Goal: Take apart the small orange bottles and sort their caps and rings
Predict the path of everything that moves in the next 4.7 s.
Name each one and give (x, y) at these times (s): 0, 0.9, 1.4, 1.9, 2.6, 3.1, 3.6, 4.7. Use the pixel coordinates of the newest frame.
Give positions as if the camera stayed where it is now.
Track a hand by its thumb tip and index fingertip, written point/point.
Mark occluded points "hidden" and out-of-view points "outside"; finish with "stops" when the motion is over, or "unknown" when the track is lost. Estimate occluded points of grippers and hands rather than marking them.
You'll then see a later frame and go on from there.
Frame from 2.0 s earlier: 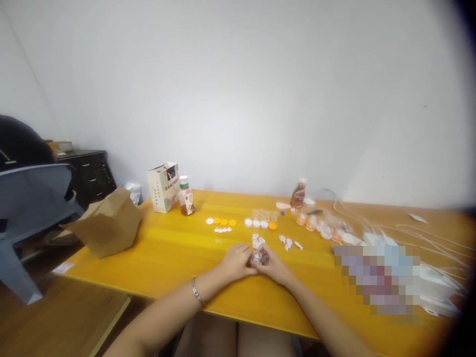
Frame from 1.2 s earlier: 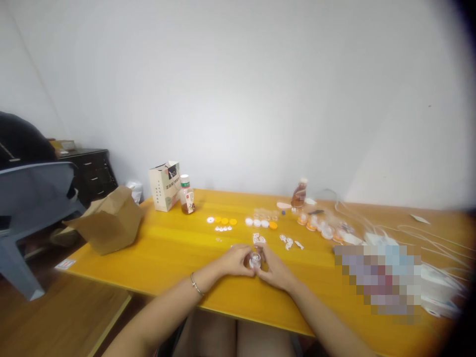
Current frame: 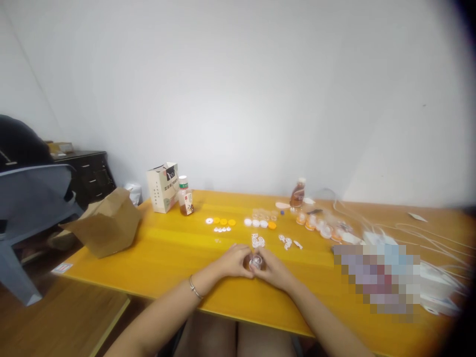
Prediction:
clear small bottle body: (257, 261) (256, 260) (266, 249) (258, 246) (247, 212) stops
left hand: (253, 275)/(250, 262) (253, 273)/(250, 262) (259, 277)/(254, 255) (252, 249)/(256, 240) (249, 213)/(247, 211) (248, 213)/(249, 209) (255, 264)/(259, 256) (249, 248)/(252, 247)
right hand: (254, 266)/(253, 258) (255, 264)/(253, 260) (258, 252)/(261, 247) (256, 254)/(262, 243) (253, 269)/(255, 261) (252, 269)/(254, 260) (251, 269)/(248, 256) (250, 269)/(253, 267)

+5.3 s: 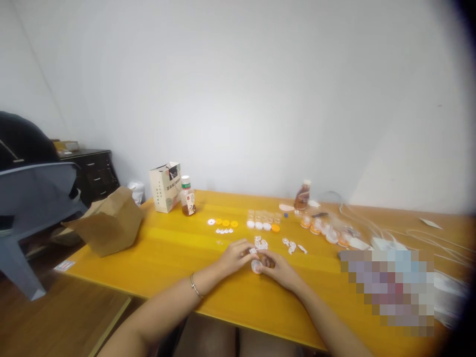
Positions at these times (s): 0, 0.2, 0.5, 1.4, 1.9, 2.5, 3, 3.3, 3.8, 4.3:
left hand: (258, 255)/(257, 251) (257, 254)/(256, 250) (258, 247)/(261, 241) (257, 251)/(255, 250) (256, 252)/(254, 254) (260, 255)/(258, 250) (259, 255)/(260, 247) (259, 254)/(261, 246) (259, 253)/(260, 249) (252, 246)/(257, 237)
right hand: (258, 263)/(256, 254) (261, 250)/(257, 247) (258, 243)/(258, 244) (258, 248)/(254, 247) (259, 251)/(254, 251) (261, 245)/(258, 246) (259, 248)/(258, 247) (260, 245)/(260, 248) (266, 241)/(267, 245) (266, 241)/(263, 241)

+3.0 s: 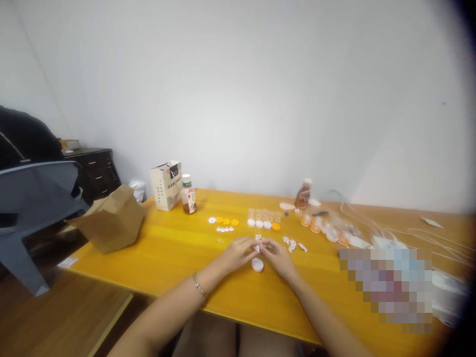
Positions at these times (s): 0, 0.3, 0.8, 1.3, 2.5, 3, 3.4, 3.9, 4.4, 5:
left hand: (259, 253)/(260, 245) (259, 252)/(261, 244) (259, 251)/(260, 247) (252, 244)/(257, 235) (255, 249)/(258, 245) (252, 246)/(254, 249) (252, 246)/(254, 251) (249, 245)/(253, 249) (252, 245)/(255, 251) (253, 246)/(255, 251)
right hand: (259, 246)/(258, 245) (260, 243)/(261, 246) (266, 239)/(267, 243) (266, 239)/(263, 239) (258, 248)/(254, 245) (259, 248)/(254, 249) (259, 245)/(257, 250) stops

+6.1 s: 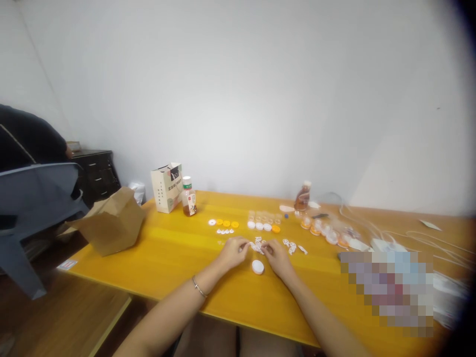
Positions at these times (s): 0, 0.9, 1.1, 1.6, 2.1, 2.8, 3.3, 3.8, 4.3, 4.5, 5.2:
white outer cap: (257, 267) (257, 267) (257, 267) (257, 266) (257, 266) (265, 251) (285, 229) stops
white printed ring: (256, 247) (261, 250) (281, 240) (292, 248) hidden hidden hidden hidden hidden hidden hidden
left hand: (249, 244)/(251, 249) (255, 251)/(255, 255) (256, 255)/(258, 258) (262, 279)/(258, 263) (258, 277)/(256, 264) (257, 275)/(255, 265) (257, 276)/(257, 265) (257, 276)/(257, 265) (257, 269)/(258, 267) (256, 267)/(257, 267) (245, 251)/(246, 250)
right hand: (262, 246)/(261, 248) (263, 246)/(261, 245) (279, 238)/(278, 240) (292, 245)/(293, 247) (275, 248)/(277, 248) (265, 254)/(265, 248) (285, 229)/(289, 223) (274, 235)/(275, 233) (256, 275)/(258, 265) stops

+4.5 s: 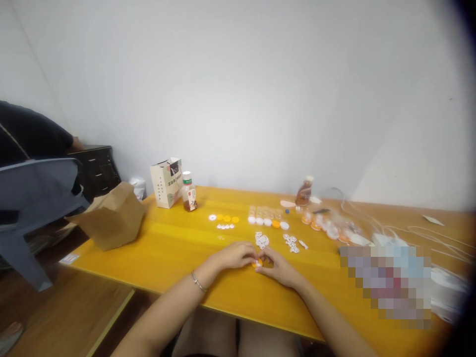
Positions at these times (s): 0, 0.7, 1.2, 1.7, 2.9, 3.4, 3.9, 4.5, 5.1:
left hand: (256, 261)/(258, 262) (246, 246)/(246, 245) (240, 245)/(241, 247) (257, 260)/(260, 259) (258, 260)/(257, 258) (241, 247)/(236, 248) (241, 248)/(237, 249) (258, 263)/(259, 261) (258, 260)/(254, 261)

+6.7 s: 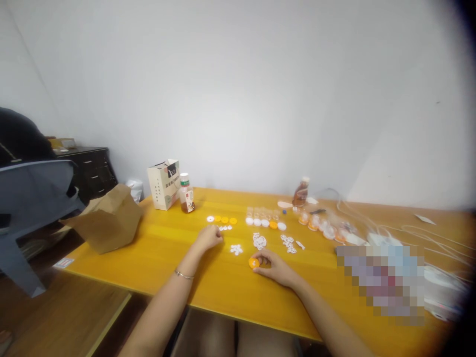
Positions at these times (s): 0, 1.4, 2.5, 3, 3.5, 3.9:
orange inner cap: (254, 263) (204, 217) (203, 219) (203, 219) (203, 219) hidden
small white disc insert: hidden (254, 264) (254, 264) (254, 264) (228, 240) (214, 227)
small bottle with white cap: (329, 232) (329, 232) hidden (325, 229) (298, 245) (264, 265)
left hand: (219, 239)/(219, 241) (211, 217)/(213, 219) (226, 227)/(229, 225) (257, 266)/(258, 265) (239, 239)/(244, 241) (212, 224)/(215, 224)
right hand: (256, 269)/(254, 262) (260, 250)/(257, 246) (306, 228)/(306, 228) (324, 230)/(324, 225) unknown

